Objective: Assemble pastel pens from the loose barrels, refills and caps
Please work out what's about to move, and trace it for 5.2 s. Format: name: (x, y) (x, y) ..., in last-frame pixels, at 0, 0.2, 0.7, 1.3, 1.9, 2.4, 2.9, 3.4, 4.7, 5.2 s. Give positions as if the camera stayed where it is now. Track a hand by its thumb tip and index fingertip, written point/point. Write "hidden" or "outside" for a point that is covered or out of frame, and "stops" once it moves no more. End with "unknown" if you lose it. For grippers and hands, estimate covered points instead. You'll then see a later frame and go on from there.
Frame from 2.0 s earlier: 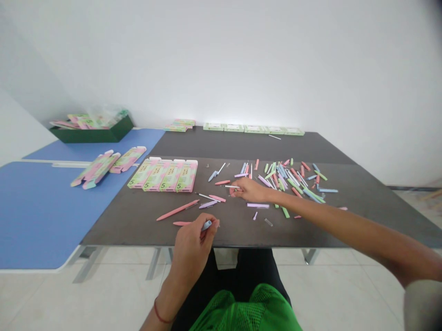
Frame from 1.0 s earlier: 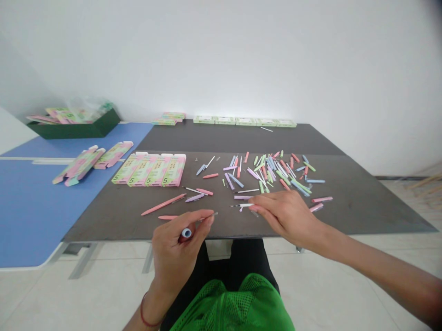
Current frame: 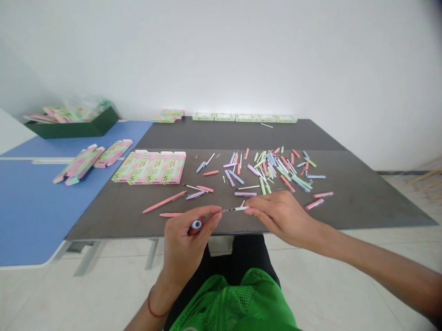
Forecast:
blue pen front barrel: (195, 226) (200, 227) (204, 224) (203, 222) (219, 223) (223, 221) (225, 221) (219, 228) (221, 225) (225, 220)
white ink refill: (240, 209) (239, 211) (239, 214) (231, 216) (234, 219) (232, 220) (240, 219) (248, 219) (241, 222) (239, 215)
left hand: (216, 214)/(219, 212) (222, 217)/(224, 214) (226, 220)/(227, 219) (228, 220)/(226, 221) (225, 227)/(226, 215) (224, 225)/(230, 218) (225, 225)/(231, 219) (234, 233)/(230, 229) (236, 228)/(236, 225) (229, 223)/(232, 224)
right hand: (248, 212)/(246, 215) (246, 213)/(246, 217) (244, 216)/(232, 213) (252, 220)/(228, 219) (261, 220)/(239, 219) (258, 221)/(237, 221) (256, 221)/(235, 220) (239, 225)/(240, 229) (233, 201)/(229, 213) (249, 181)/(240, 195)

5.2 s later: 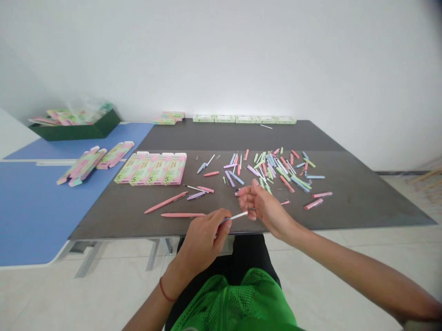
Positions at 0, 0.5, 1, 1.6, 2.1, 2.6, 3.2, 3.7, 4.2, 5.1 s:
blue pen front barrel: (225, 220) (214, 216) (209, 217) (206, 217) (232, 220) (234, 218) stops
white ink refill: (239, 215) (229, 208) (225, 209) (222, 207) (247, 222) stops
blue pen rear barrel with clip: (237, 178) (237, 178) (237, 178) (243, 173) (274, 178) (272, 206) (282, 208) stops
left hand: (229, 222)/(232, 223) (222, 215)/(223, 219) (218, 216)/(219, 220) (215, 216)/(216, 219) (236, 223)/(238, 223) (238, 224)/(244, 214) (243, 254)/(245, 256) (209, 170)/(212, 171) (206, 166)/(205, 161) (243, 190)/(241, 190)
right hand: (249, 181)/(241, 196) (249, 173)/(244, 173) (239, 176)/(241, 177) (240, 174)/(245, 176) (271, 183)/(274, 184) (280, 213)/(277, 215) (282, 225)/(283, 235) (281, 229)/(288, 240) (282, 228)/(287, 240) (275, 209)/(268, 204)

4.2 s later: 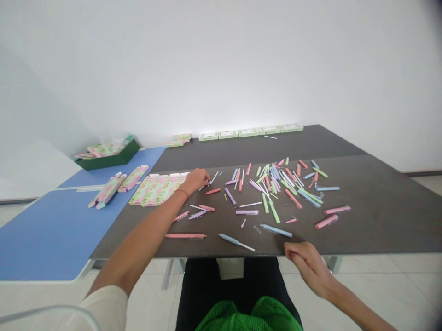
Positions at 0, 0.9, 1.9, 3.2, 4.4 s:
small blue pen clicker: (208, 184) hidden (299, 239) (262, 240) (260, 239)
left hand: (210, 183)/(209, 177) (242, 208)/(240, 208) unknown
right hand: (288, 251)/(296, 266) (274, 231)/(267, 224) (305, 241)/(303, 236) (291, 251)/(262, 246) (261, 245)/(256, 242)

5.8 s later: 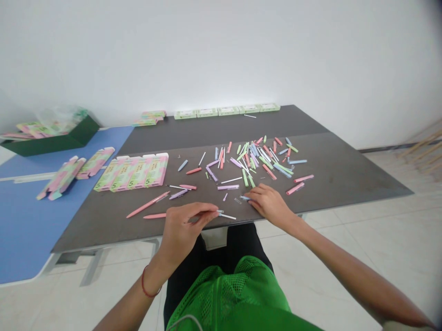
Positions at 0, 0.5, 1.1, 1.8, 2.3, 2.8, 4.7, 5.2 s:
blue pen rear barrel with clip: (246, 199) (262, 190) (256, 193) (247, 189) (243, 194) (237, 196) stops
small blue pen clicker: (220, 212) (240, 214) (238, 210) (194, 228) (196, 225) (181, 226) (168, 231) (175, 229)
left hand: (218, 214)/(219, 212) (237, 220)/(239, 220) (234, 216)/(236, 217) (190, 230)/(189, 230) (193, 228)/(191, 227) (177, 229)/(175, 228) (163, 235)/(161, 233) (169, 233)/(169, 233)
right hand: (250, 200)/(244, 197) (264, 183)/(260, 173) (255, 186)/(253, 181) (248, 187)/(250, 180) (244, 186)/(244, 182) unknown

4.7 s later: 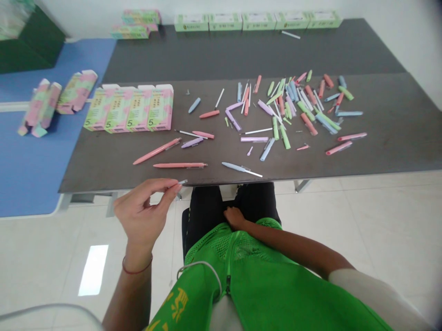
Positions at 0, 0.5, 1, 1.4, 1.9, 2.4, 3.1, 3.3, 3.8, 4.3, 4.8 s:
blue pen rear barrel with clip: (267, 149) (267, 149) (267, 149) (267, 149) (267, 149) (267, 149) (267, 149) (267, 149) (265, 149) (280, 132) (280, 147)
small blue pen clicker: (183, 182) (191, 181) (195, 183) (196, 175) (219, 167) (220, 152) (220, 152) (223, 148) (235, 150) (253, 150) (270, 150)
small pale blue pen plunger: hidden hidden hidden (242, 217) (249, 122) (248, 118) (254, 114) stops
left hand: (178, 186)/(175, 183) (185, 184)/(184, 184) (190, 186)/(188, 186) (191, 180)/(189, 178) (215, 170)/(217, 170) (216, 153)/(217, 154) (213, 151)/(216, 154) (216, 149)/(219, 151) (229, 149)/(232, 153) (244, 155)/(253, 154) (254, 163)/(269, 156)

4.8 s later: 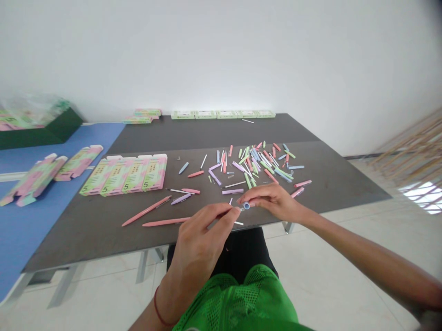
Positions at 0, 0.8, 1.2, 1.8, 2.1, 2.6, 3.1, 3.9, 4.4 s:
blue pen front barrel: (219, 219) (219, 219) (219, 219) (219, 219) (219, 219) (219, 219) (221, 217) (224, 214) (224, 206)
white ink refill: (238, 222) (238, 222) (238, 222) (238, 222) (238, 222) hidden hidden (237, 218) (237, 206)
blue pen rear barrel with clip: (247, 206) (244, 206) (243, 207) (244, 213) (242, 207) (246, 220) (245, 222) (261, 204) (253, 208)
left hand: (231, 219)/(241, 213) (241, 213)/(245, 206) (241, 211)/(244, 202) (238, 217)/(247, 212) (237, 211)/(240, 206) (243, 222)/(244, 216) (242, 225)/(244, 220) (214, 215)/(221, 214) (215, 209)/(221, 204)
right hand: (248, 205)/(240, 205) (246, 206)/(238, 207) (246, 209)/(239, 208) (245, 214)/(239, 211) (244, 210)/(236, 207) (248, 215)/(242, 214) (247, 217)/(241, 214) (262, 204)/(259, 199) (256, 209)/(253, 205)

